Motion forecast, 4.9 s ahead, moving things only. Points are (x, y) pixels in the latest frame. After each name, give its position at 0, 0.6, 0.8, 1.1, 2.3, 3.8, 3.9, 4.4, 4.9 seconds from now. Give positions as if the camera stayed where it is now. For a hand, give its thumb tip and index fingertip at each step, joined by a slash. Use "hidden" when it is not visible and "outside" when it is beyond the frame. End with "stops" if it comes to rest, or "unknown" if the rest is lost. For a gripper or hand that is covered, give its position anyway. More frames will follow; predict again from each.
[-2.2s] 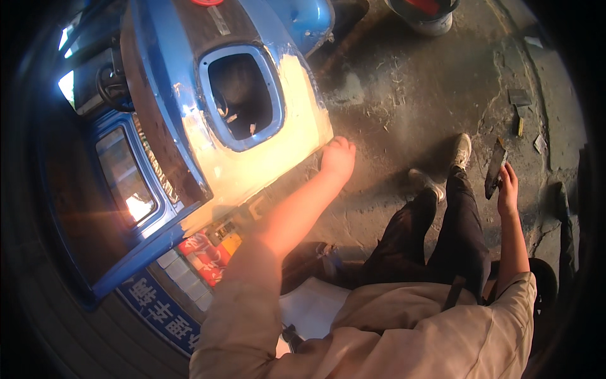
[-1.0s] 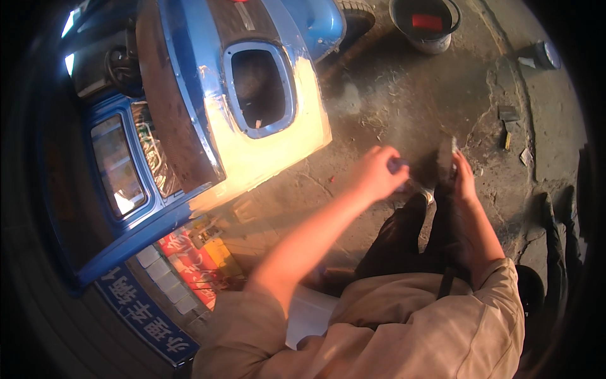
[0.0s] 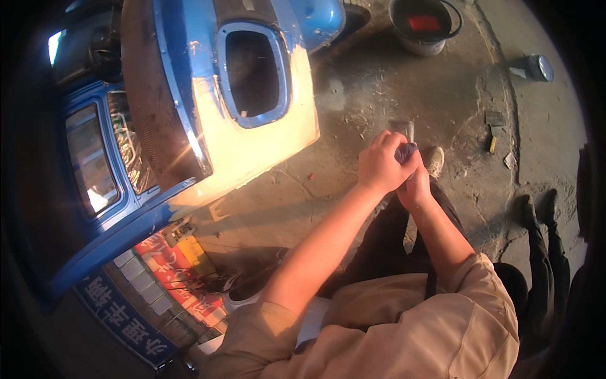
sanding block wrapped in dark sandpaper: (402, 135) (403, 151) (402, 154) (402, 159) (483, 187) (539, 224) (544, 212) hidden (562, 103)
crumpled blue-gray rag: (405, 153) (393, 204) (397, 198) (396, 204) hidden hidden hidden hidden (420, 33)
left hand: (414, 151)/(404, 145) (399, 211)/(395, 167) (402, 203)/(403, 177) (396, 206)/(398, 180) (272, 194)/(254, 195) (337, 225)/(330, 222) (337, 219)/(329, 214) (362, 182)/(356, 174) (424, 36)/(417, 30)
right hand: (415, 149)/(397, 144) (410, 145)/(388, 148) (419, 148)/(392, 148) (419, 152)/(394, 150) (510, 188)/(485, 165) (555, 233)/(544, 212) (558, 222)/(547, 201) unknown

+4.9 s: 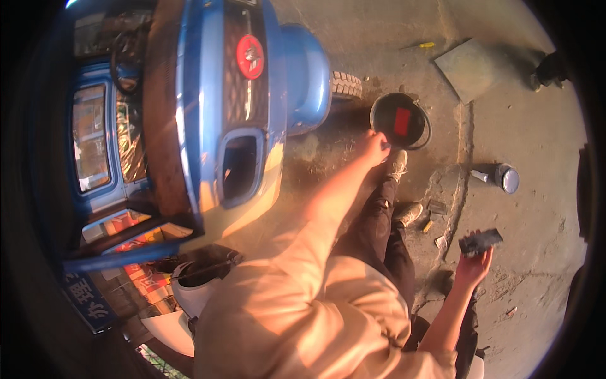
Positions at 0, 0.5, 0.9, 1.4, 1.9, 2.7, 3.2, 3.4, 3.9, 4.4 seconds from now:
sanding block wrapped in dark sandpaper: (480, 242) (463, 221) (458, 228) (461, 222) (425, 239) (337, 205) (298, 172) (303, 165) (321, 159) (303, 174)
crumpled blue-gray rag: (385, 146) (389, 143) (392, 141) (395, 138) (234, 201) (237, 193) (254, 196) (256, 196) (258, 196) (241, 208)
left hand: (387, 149)/(383, 143) (406, 131)/(405, 122) (401, 146)/(398, 140) (395, 150)/(390, 137) (253, 220)/(255, 209) (245, 213)/(248, 209) (248, 195)/(254, 195) (255, 198)/(260, 197) (258, 197)/(258, 196) (241, 207)/(239, 209)
right hand: (490, 250)/(486, 234) (474, 225)/(465, 215) (469, 224)/(460, 223) (472, 226)/(464, 211) (435, 241)/(428, 229) (336, 209)/(339, 195) (297, 180)/(301, 164) (302, 169)/(306, 156) (321, 160)/(325, 149) (302, 180)/(308, 165)

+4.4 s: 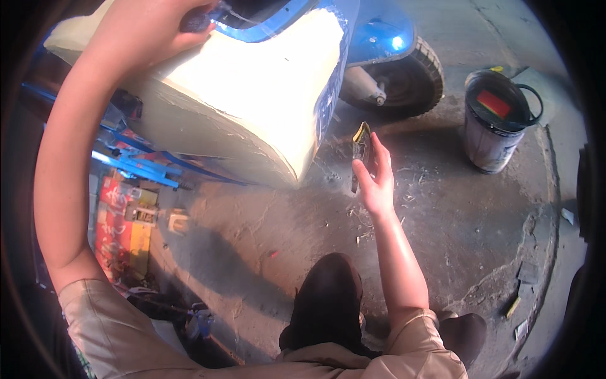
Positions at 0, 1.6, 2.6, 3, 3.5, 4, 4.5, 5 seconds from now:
sanding block wrapped in dark sandpaper: (361, 153) (323, 63) (326, 63) (326, 62) (303, 118) (317, 104) (343, 53) (338, 65)
crumpled blue-gray rag: (199, 19) hidden hidden outside (201, 4) outside stops
right hand: (355, 165)/(373, 136) (298, 81)/(335, 56) (303, 77)/(333, 59) (303, 76)/(334, 59) (287, 116)/(320, 94) (299, 107)/(328, 88) (322, 64)/(344, 58) (318, 75)/(341, 66)

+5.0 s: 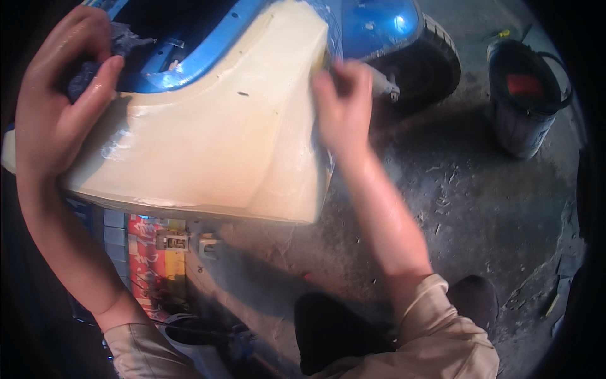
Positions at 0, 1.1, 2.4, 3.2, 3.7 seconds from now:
sanding block wrapped in dark sandpaper: (328, 72) (334, 46) (316, 75) (308, 89) (299, 140)
right hand: (304, 93)/(332, 72) (297, 70)/(330, 52) (288, 105)/(324, 76) (273, 132)/(313, 93) (278, 153)/(314, 107)

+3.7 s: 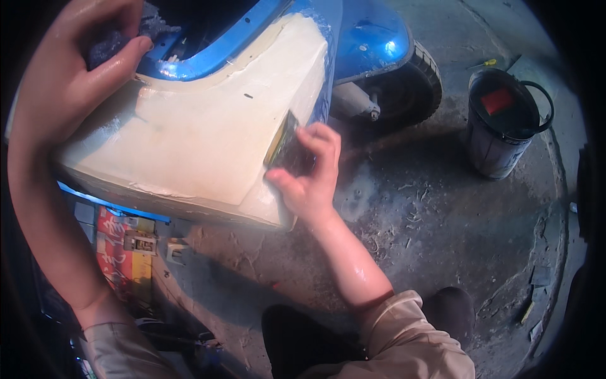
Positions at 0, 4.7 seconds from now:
sanding block wrapped in dark sandpaper: (287, 148) (277, 176)
right hand: (266, 158)/(304, 118) (251, 196)/(292, 150)

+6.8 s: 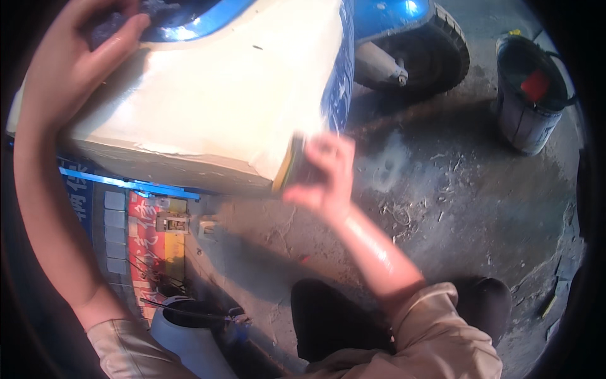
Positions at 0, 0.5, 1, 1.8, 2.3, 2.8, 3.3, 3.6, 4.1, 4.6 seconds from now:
sanding block wrapped in dark sandpaper: (296, 164) (328, 95) (312, 149) (303, 164) (300, 188) (325, 112) (301, 163) (316, 110) (294, 173) (325, 99)
crumpled blue-gray rag: (112, 27) hidden hidden (115, 21) (111, 16) (117, 20) (119, 20) (116, 17) (119, 23) (140, 16)
right hand: (281, 182)/(312, 137) (296, 132)/(331, 94) (295, 161)/(327, 129) (284, 178)/(320, 142) (285, 193)/(315, 163) (301, 139)/(329, 116) (280, 179)/(314, 143) (284, 145)/(321, 109) (272, 179)/(307, 142) (286, 134)/(321, 101)

